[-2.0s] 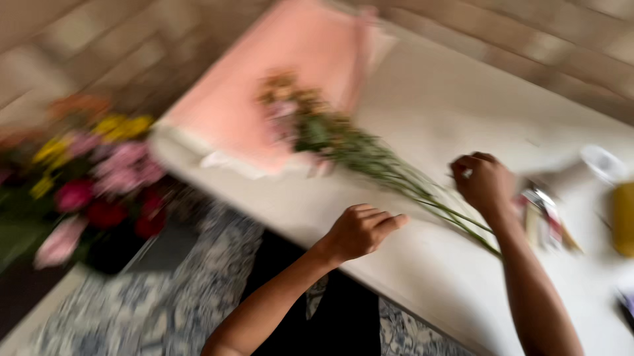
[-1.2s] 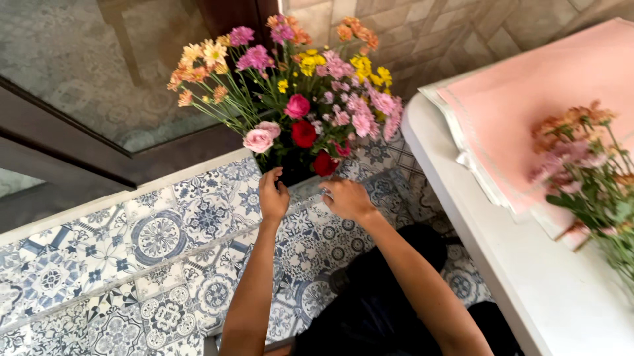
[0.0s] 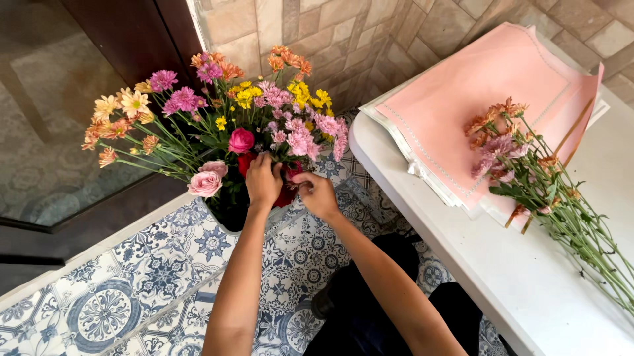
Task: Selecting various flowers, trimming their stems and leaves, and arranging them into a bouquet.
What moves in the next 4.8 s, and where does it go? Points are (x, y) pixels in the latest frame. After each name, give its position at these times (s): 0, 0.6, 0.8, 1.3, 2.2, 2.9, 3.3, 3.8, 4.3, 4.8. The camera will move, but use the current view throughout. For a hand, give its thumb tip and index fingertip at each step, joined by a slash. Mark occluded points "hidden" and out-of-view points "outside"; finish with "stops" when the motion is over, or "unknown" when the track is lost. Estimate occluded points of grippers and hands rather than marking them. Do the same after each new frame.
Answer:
yellow chrysanthemum stem: (310, 98) (310, 98) (310, 98) (310, 98) (310, 98) (310, 98) (304, 135) (303, 136) (314, 124) (318, 114)
pink chrysanthemum spray: (312, 136) (302, 146) (325, 145) (320, 155) (234, 151) (238, 142) (205, 134) (187, 156) (185, 143) (193, 143)
left hand: (280, 162)/(272, 158) (277, 176)/(269, 174) (271, 171)/(279, 161) (261, 154)/(270, 138) (253, 169)/(239, 141) (252, 164)/(235, 140) (241, 157)/(220, 137) (225, 169)/(200, 156) (216, 161)/(188, 154) (216, 163)/(185, 160)
right hand: (301, 186)/(291, 177) (302, 179)/(304, 164) (293, 181)/(297, 176) (298, 184)/(302, 175) (286, 177)/(284, 165) (255, 180)/(247, 153) (293, 162)/(290, 160) (265, 152)/(261, 151) (275, 137)/(272, 138) (279, 134)/(283, 140)

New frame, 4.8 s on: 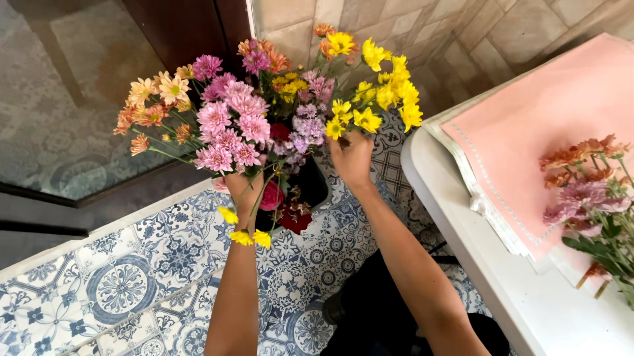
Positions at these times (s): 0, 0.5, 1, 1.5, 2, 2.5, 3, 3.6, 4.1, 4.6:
yellow chrysanthemum stem: (362, 109) (334, 99) (356, 129) (342, 128) (396, 103) (460, 64) (597, 10) outside outside outside
yellow chrysanthemum stem: hidden hidden hidden hidden hidden (426, 63) (539, 27) (611, 73) (458, 79) (499, 61)
pink chrysanthemum spray: (231, 127) (215, 131) (209, 149) (257, 146) (269, 124) (257, 122) (261, 127) (282, 148) (296, 159) (296, 159)
left hand: (261, 158)/(229, 150) (244, 148)/(214, 152) (261, 166)/(209, 180) (279, 167)/(238, 141) (267, 136)/(218, 132) (271, 162)/(250, 140) (280, 168)/(253, 144) (286, 196)/(266, 180) (409, 137)/(390, 107) (427, 113)/(425, 115)
right hand: (332, 135)/(334, 142) (305, 138)/(318, 134) (290, 172)/(301, 177) (296, 175)/(294, 167) (329, 141)/(335, 117) (350, 106)/(362, 72) (445, 62)/(456, 14) (596, 36)/outside outside/(633, 119) outside

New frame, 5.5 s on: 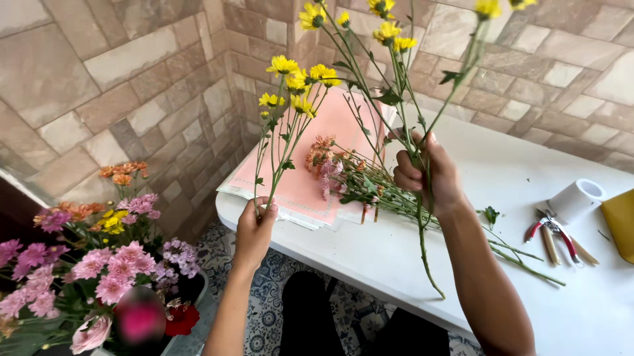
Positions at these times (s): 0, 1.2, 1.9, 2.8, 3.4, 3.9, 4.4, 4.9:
yellow chrysanthemum stem: (411, 124) (434, 122) (182, 174) (218, 264) (190, 243) (193, 227) stops
yellow chrysanthemum stem: (277, 158) (192, 145) (42, 259) (22, 292) (54, 272) (99, 236) (201, 161) (406, 180)
left hand: (274, 207)/(274, 203) (202, 176)/(210, 174) (67, 287)/(76, 281) (66, 328)/(72, 317) (92, 313)/(99, 303) (131, 280)/(137, 268) (223, 199)/(208, 172) (387, 192)/(352, 153)
right hand: (433, 137)/(395, 130) (446, 145)/(440, 119) (166, 209)/(163, 199) (163, 289)/(172, 286) (171, 280)/(193, 290) (197, 284)/(206, 292) (266, 255)/(251, 243) (469, 258)/(460, 245)

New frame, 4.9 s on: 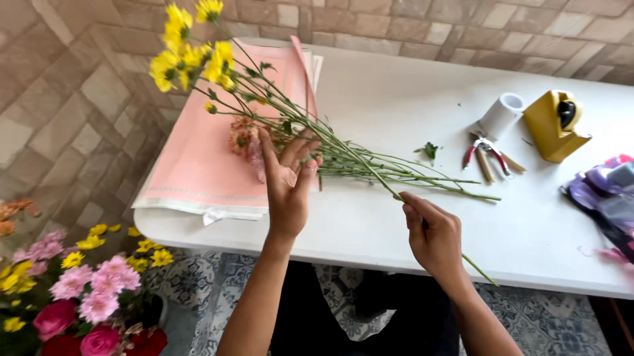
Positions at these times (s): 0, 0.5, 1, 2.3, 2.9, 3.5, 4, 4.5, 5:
yellow chrysanthemum stem: (332, 143) (371, 165) (383, 151) (350, 156) (335, 153) (360, 175) (345, 140) (344, 148) (347, 147)
left hand: (313, 163)/(265, 127) (386, 169)/(372, 147) (412, 163)/(379, 125) (345, 158)/(340, 158) (347, 148)/(339, 142) (335, 174)/(331, 168) (355, 159)/(341, 144) (337, 173)/(339, 172) (384, 171)/(377, 142)
right hand: (410, 206)/(400, 195) (462, 218)/(448, 219) (476, 204)/(468, 199) (493, 182)/(492, 180) (507, 188)/(506, 188) (438, 197)/(446, 177) (402, 149)/(394, 147) (396, 160)/(387, 158) (397, 163)/(387, 162)

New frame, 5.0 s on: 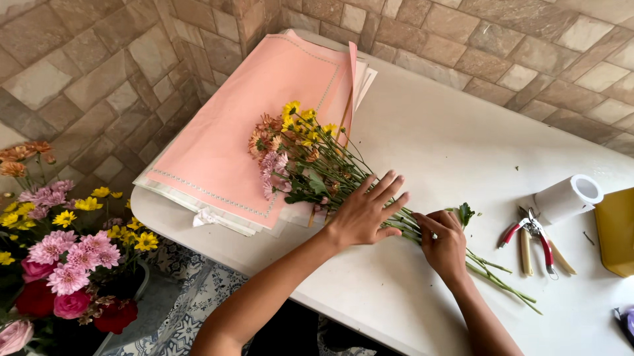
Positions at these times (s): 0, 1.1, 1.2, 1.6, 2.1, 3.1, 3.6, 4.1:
yellow chrysanthemum stem: (371, 188) (374, 198) (368, 198) (366, 190) (379, 192) (377, 189) (387, 201) (389, 202)
red-handled cutters: (528, 231) (528, 231) (528, 231) (528, 231) (528, 231) (526, 224) outside (531, 342)
left hand: (404, 232)/(406, 195) (388, 222)/(396, 203) (395, 224)/(400, 199) (408, 241)/(420, 213) (436, 259)/(453, 224) (437, 253)/(446, 223) stops
right hand: (423, 221)/(412, 217) (418, 244)/(422, 224) (419, 242)/(422, 222) (429, 246)/(437, 228) (438, 251)/(442, 232) (513, 231)/(555, 239) outside/(554, 350) (579, 343)/(530, 333)

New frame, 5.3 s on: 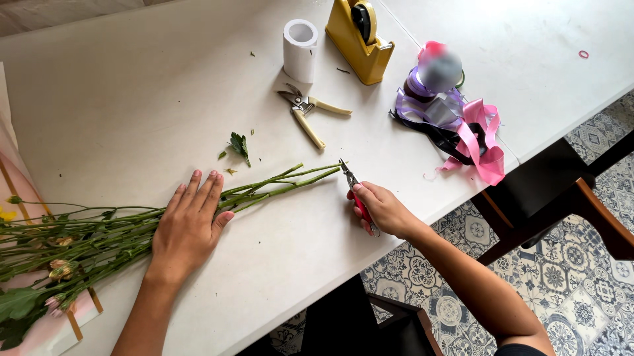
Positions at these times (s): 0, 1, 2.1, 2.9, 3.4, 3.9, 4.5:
yellow chrysanthemum stem: (134, 225) (132, 224) (129, 222) (101, 231) (99, 231) (102, 230) (98, 234)
red-handled cutters: (359, 196) (354, 197) (375, 170) (277, 194) (271, 190) (272, 189) (241, 206)
left hand: (235, 214)/(221, 178) (234, 215)/(221, 179) (234, 214)/(218, 178) (212, 208)/(218, 194) (210, 209)/(218, 197) (211, 210)/(218, 198) (202, 218)/(205, 198)
right hand: (355, 184)/(350, 203) (354, 190)/(340, 200) (373, 180)/(364, 174) (285, 193)/(274, 177) (278, 192)/(273, 174) (279, 190)/(274, 172) (241, 215)/(238, 186)

